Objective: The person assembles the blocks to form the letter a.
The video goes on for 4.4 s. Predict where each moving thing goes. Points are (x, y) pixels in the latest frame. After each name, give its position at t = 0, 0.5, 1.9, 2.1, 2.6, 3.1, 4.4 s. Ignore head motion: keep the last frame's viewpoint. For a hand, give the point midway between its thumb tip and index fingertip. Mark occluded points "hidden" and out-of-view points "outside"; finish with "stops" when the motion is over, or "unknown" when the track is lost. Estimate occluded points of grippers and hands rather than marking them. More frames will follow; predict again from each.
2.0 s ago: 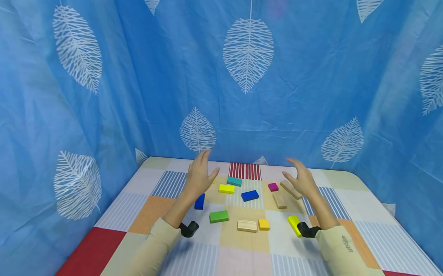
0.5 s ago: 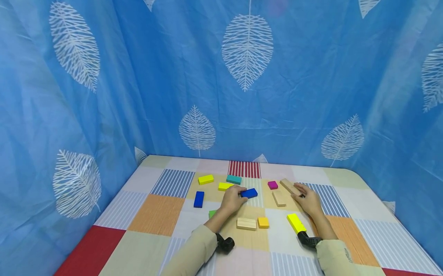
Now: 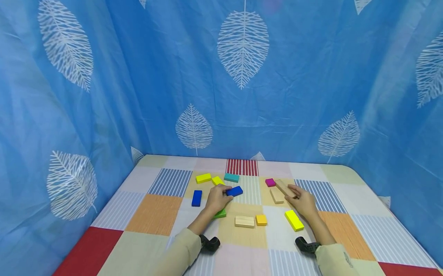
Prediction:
long plain wooden block: (284, 189) (283, 189) (281, 191) (279, 190) (274, 195) stops
plain wooden block: (276, 195) (276, 195) (274, 197) (268, 199) (263, 207) (266, 212) (267, 213)
left hand: (234, 193) (237, 189) (275, 198) (269, 201) (264, 210) (267, 213) (262, 228)
right hand: (290, 191) (288, 192) (282, 192) (280, 191) (276, 196) (272, 195) (269, 197)

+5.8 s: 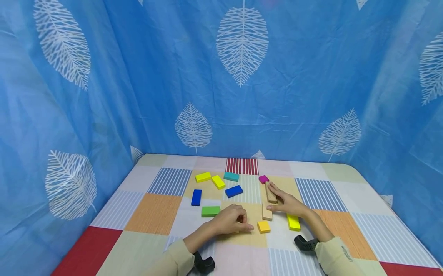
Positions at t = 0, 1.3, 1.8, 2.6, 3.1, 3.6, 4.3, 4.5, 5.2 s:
long plain wooden block: (271, 194) (271, 194) (271, 194) (271, 194) (271, 194) (271, 194) (269, 193) (269, 193) (264, 188)
small magenta block: (264, 179) (264, 179) (264, 179) (263, 178) (264, 178) (258, 182) (257, 202) stops
small orange block: (264, 227) (243, 218) (245, 214) stops
left hand: (251, 229) (246, 220) (260, 188) (264, 178) (264, 178) (258, 182) (258, 202) stops

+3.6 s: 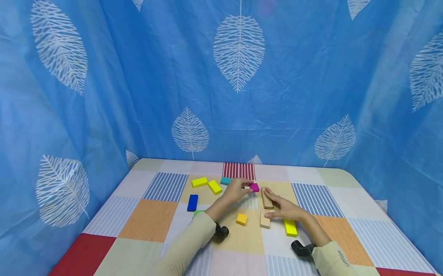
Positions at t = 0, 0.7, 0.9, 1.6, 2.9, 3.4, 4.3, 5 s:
long plain wooden block: (267, 199) (265, 198) (266, 198) (261, 192) (257, 191) stops
small magenta block: (255, 187) (254, 206) (254, 206) (256, 207) (258, 204) stops
left hand: (255, 187) (255, 206) (255, 206) (256, 207) stops

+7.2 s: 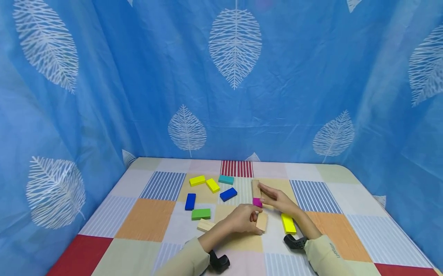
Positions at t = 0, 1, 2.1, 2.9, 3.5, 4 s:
left hand: (265, 223) (257, 217) stops
right hand: (262, 192) (263, 199) (261, 200) (262, 197) (260, 201) (259, 201)

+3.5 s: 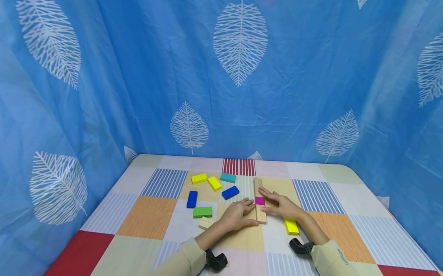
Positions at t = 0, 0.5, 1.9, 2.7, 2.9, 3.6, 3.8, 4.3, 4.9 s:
blue rectangular block: (230, 192) (230, 192) (230, 192) (230, 192) (230, 192) (239, 193) (244, 197) (245, 200) (248, 201)
small orange block: hidden hidden (236, 220) (248, 244) stops
left hand: (259, 215) (259, 215) (243, 224) (247, 204) (240, 190) (243, 194) (248, 199) stops

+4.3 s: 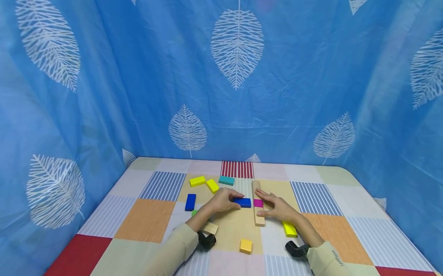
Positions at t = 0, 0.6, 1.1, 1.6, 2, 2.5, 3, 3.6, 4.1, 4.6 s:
teal rectangular block: (226, 180) (226, 180) (226, 180) (228, 180) (227, 181) (238, 178) (245, 184) stops
left hand: (244, 203) (248, 203) (242, 188) (230, 177) (229, 181) (239, 178) (246, 184) (247, 184) (248, 184) (232, 178)

